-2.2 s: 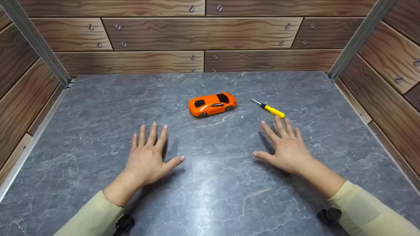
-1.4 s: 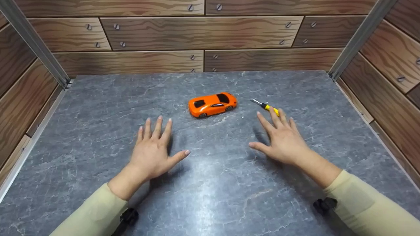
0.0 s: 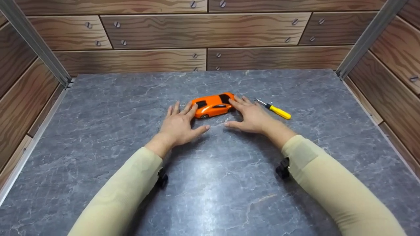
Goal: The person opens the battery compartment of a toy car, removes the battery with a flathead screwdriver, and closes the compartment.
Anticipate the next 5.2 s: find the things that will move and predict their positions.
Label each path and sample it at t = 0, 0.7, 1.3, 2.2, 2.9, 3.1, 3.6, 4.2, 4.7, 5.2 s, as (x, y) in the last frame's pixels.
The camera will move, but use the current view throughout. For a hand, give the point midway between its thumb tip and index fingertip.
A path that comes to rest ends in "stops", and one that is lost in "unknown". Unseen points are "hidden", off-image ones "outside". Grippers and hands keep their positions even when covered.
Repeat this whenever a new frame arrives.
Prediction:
orange toy car: (214, 106) (210, 111) hidden hidden (214, 131) (215, 132) (216, 138) (218, 143) stops

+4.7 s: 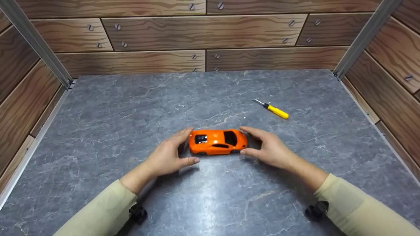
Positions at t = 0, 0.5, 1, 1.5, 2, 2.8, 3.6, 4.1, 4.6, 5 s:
left hand: (203, 146) (203, 145) (204, 145) (203, 145) (202, 142) (201, 140) (200, 136) (201, 142) (202, 146) (202, 147)
right hand: (245, 142) (244, 142) (244, 143) (244, 144) (245, 142) (250, 141) (253, 137) (250, 142) stops

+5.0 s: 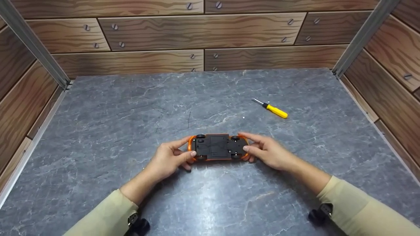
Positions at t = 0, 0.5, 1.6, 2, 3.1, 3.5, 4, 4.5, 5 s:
left hand: (201, 148) (201, 148) (198, 147) (196, 148) (201, 168) (206, 176) (216, 185) (226, 190) (232, 190)
right hand: (247, 143) (246, 144) (249, 142) (256, 141) (245, 155) (243, 145) (238, 134) (231, 130) (226, 129)

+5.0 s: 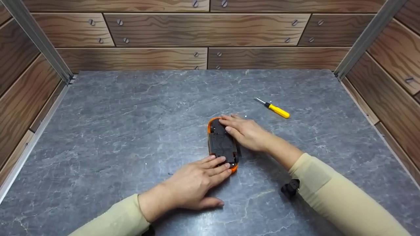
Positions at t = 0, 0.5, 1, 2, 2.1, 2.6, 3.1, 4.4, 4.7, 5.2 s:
left hand: (234, 187) (234, 178) (216, 142) (218, 145) stops
right hand: (229, 127) (229, 125) (236, 127) (235, 137) (235, 137) (234, 139) stops

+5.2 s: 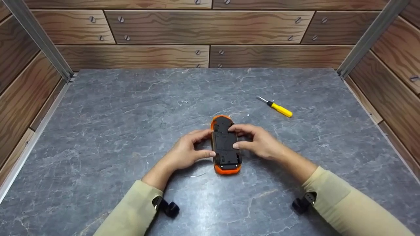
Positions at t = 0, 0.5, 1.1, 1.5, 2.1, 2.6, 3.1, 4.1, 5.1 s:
black battery cover: (226, 141) (226, 141) (226, 140) (226, 140) (226, 140) (227, 140) (226, 138) (241, 118) (250, 118)
right hand: (236, 140) (237, 140) (238, 136) (237, 134) (237, 134) (238, 134) (238, 133) (255, 122) (264, 123)

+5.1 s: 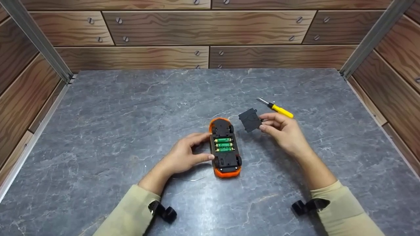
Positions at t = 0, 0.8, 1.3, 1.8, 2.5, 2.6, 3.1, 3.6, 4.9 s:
right hand: (264, 126) (265, 128) (263, 131) (262, 132) (266, 127) (270, 123) (292, 103) (284, 104) (280, 111)

